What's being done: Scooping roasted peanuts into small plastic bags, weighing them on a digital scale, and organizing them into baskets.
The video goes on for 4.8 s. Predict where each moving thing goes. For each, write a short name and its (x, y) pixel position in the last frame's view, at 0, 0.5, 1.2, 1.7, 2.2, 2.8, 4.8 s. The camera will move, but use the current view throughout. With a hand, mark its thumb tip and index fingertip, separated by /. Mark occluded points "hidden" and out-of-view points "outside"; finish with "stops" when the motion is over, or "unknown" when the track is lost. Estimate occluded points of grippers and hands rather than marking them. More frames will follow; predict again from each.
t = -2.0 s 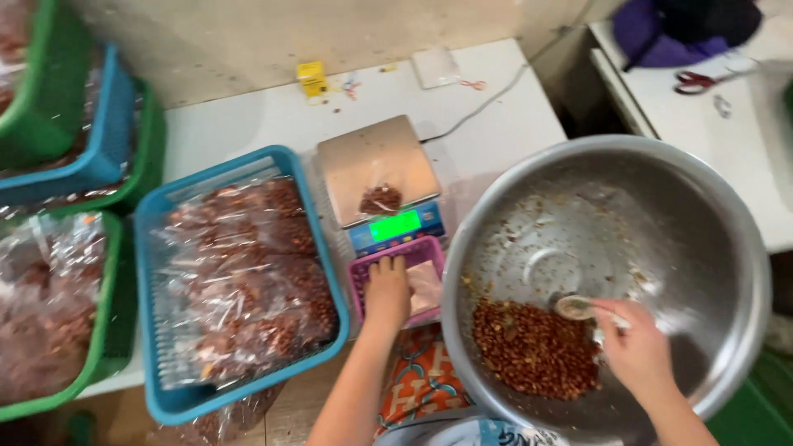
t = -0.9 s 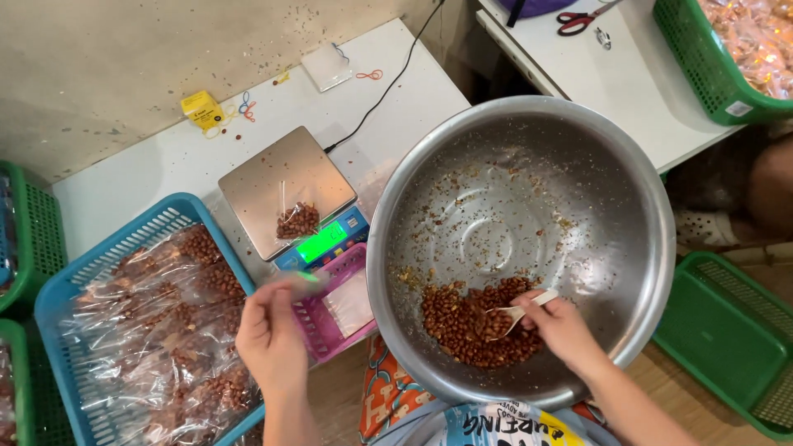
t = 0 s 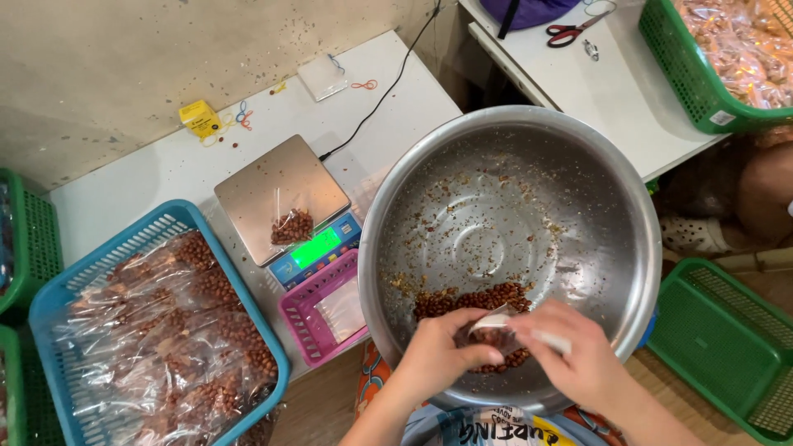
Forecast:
white plastic spoon: (520, 330) (584, 282) (519, 319) (525, 353) (522, 357) (532, 372) hidden
small clear bag of peanuts: (292, 223) (292, 223) (318, 194) (480, 326) (494, 343) (491, 358) (249, 218)
small clear bag of peanuts: (493, 338) (348, 263) (313, 257) (313, 257) (313, 257) (313, 257) (273, 345)
left hand: (503, 359)/(495, 320) (341, 247)/(368, 254) (294, 203)/(293, 196) (494, 344)/(501, 324) (490, 341)/(508, 337) (493, 328)/(513, 337) (268, 343)/(271, 335)
right hand: (521, 334)/(505, 324) (604, 292)/(599, 282) (519, 331)/(513, 313) (514, 353)/(495, 330) (520, 357)/(496, 335) (523, 366)/(498, 334) unknown

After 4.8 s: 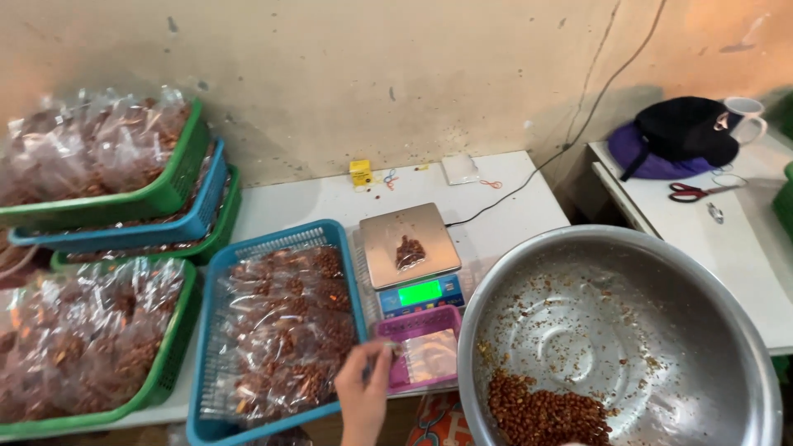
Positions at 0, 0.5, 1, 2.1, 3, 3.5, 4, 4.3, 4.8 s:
white plastic spoon: hidden hidden (640, 436) (671, 416) (616, 429) (603, 407) (594, 390) (573, 410) (573, 419)
small clear bag of peanuts: (409, 250) (409, 250) (391, 214) (577, 399) (413, 260) stops
small clear bag of peanuts: (389, 356) (399, 302) (417, 258) (417, 258) (306, 257) (250, 257) (261, 261) stops
left hand: (387, 351)/(391, 346) (396, 289)/(396, 291) (392, 220)/(394, 212) (562, 432)/(570, 381) (411, 241)/(406, 236) (259, 254)/(252, 247) (336, 282)/(335, 272) (429, 346)/(429, 326) (423, 332)/(423, 329)

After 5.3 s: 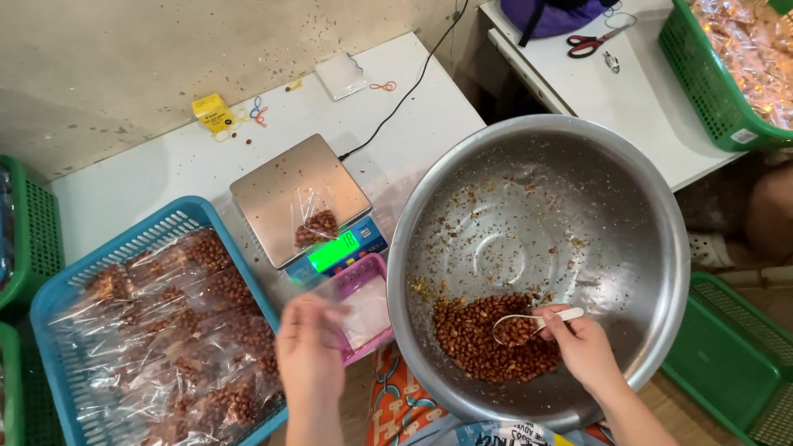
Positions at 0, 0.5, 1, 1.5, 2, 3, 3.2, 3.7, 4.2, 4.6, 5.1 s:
white plastic spoon: (533, 325) (599, 309) (549, 354) (582, 313) (527, 331) (536, 339) (567, 323) (602, 320) (553, 337) (545, 337) (555, 367)
small clear bag of peanuts: (316, 223) (316, 223) (316, 223) (316, 223) (292, 184) (410, 316) (468, 333) (521, 347) (309, 216) (312, 222) (312, 222)
small clear bag of peanuts: (325, 304) (499, 339) (514, 356) (310, 206) (318, 223) (318, 223) (318, 223) (318, 223) (307, 205) (294, 183) (508, 341)
left hand: (314, 301)/(334, 307) (491, 339)/(483, 348) (536, 373)/(526, 320) (312, 206)/(327, 205) (278, 188)/(260, 173) (438, 337)/(410, 284) (486, 355)/(475, 300) (535, 363)/(529, 328) (307, 194)/(296, 196) (289, 201)/(280, 195) (518, 344)/(516, 311)
right hand: (548, 313)/(533, 316) (621, 299)/(599, 296) (562, 370)/(540, 350) (592, 328)/(585, 307) (540, 328)/(530, 324) (549, 329)/(538, 340) (585, 315)/(570, 323) (611, 336)/(607, 321) (566, 343)/(557, 324) (553, 345)/(545, 329) (549, 364)/(529, 339)

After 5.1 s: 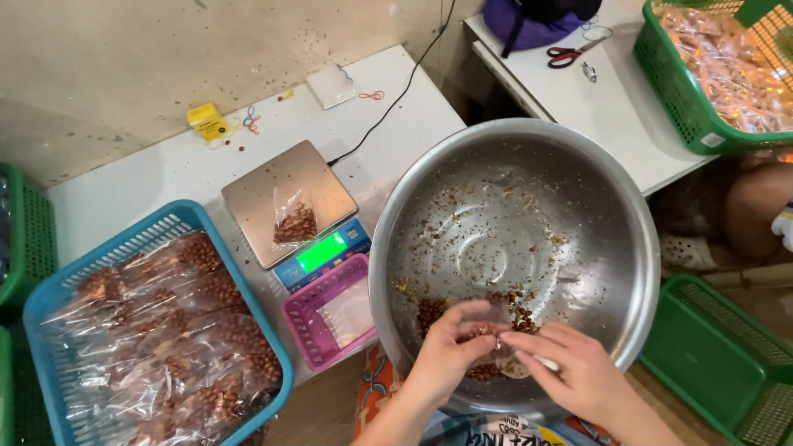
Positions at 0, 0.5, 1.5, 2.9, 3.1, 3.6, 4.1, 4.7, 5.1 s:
white plastic spoon: (527, 361) (527, 363) (536, 359) hidden (511, 284) (514, 317) (517, 317) (519, 321) (563, 300)
small clear bag of peanuts: (483, 337) (489, 346) (497, 365) (287, 230) stops
small clear bag of peanuts: hidden hidden hidden hidden hidden hidden hidden (341, 307) (479, 338)
left hand: (493, 340)/(491, 309) (489, 347)/(501, 330) (500, 356)/(506, 355) (144, 258)/(90, 254) (284, 304)/(293, 287) (360, 310)/(338, 289) (330, 308)/(344, 291) (347, 297)/(360, 303) (468, 327)/(464, 339)
right hand: (521, 359)/(502, 335) (516, 362)/(494, 341) (531, 354)/(504, 320) (539, 292)/(531, 273) (515, 288)/(507, 270) (514, 314)/(503, 313) (515, 315)/(504, 322) (536, 315)/(523, 311) (584, 291)/(564, 290)

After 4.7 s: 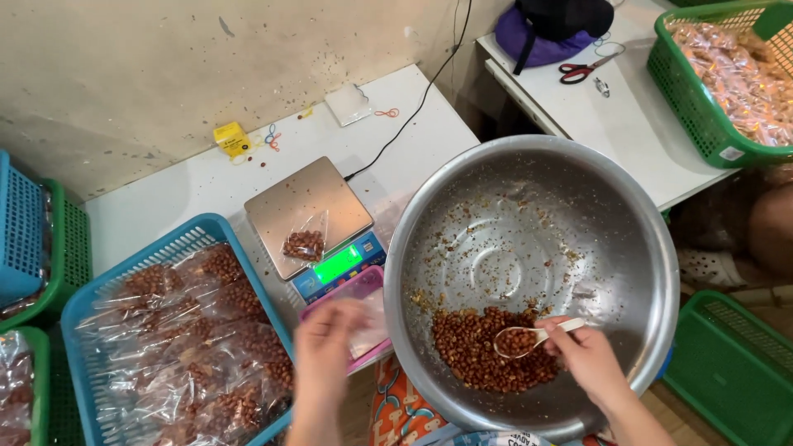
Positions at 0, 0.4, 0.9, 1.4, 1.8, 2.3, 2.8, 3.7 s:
white plastic spoon: (533, 337) (577, 317) (541, 349) (592, 313) (541, 335) (538, 345) (538, 354) (550, 357)
small clear bag of peanuts: (305, 242) (305, 242) (305, 242) (305, 242) (269, 196) (449, 285) (511, 346) (309, 214)
small clear bag of peanuts: (353, 322) (489, 355) (511, 363) (339, 249) (304, 228) stops
left hand: (359, 311)/(372, 318) (480, 342)/(476, 355) (523, 373)/(522, 339) (344, 232)/(358, 234) (265, 195)/(261, 178) (452, 286)/(437, 262) (500, 334)/(519, 320) (317, 215)/(330, 222)
right hand: (550, 331)/(537, 327) (599, 308)/(578, 306) (552, 361)/(535, 343) (608, 318)/(605, 308) (551, 340)/(538, 326) (540, 341)/(530, 325) (537, 354)/(512, 327) (549, 356)/(534, 323)

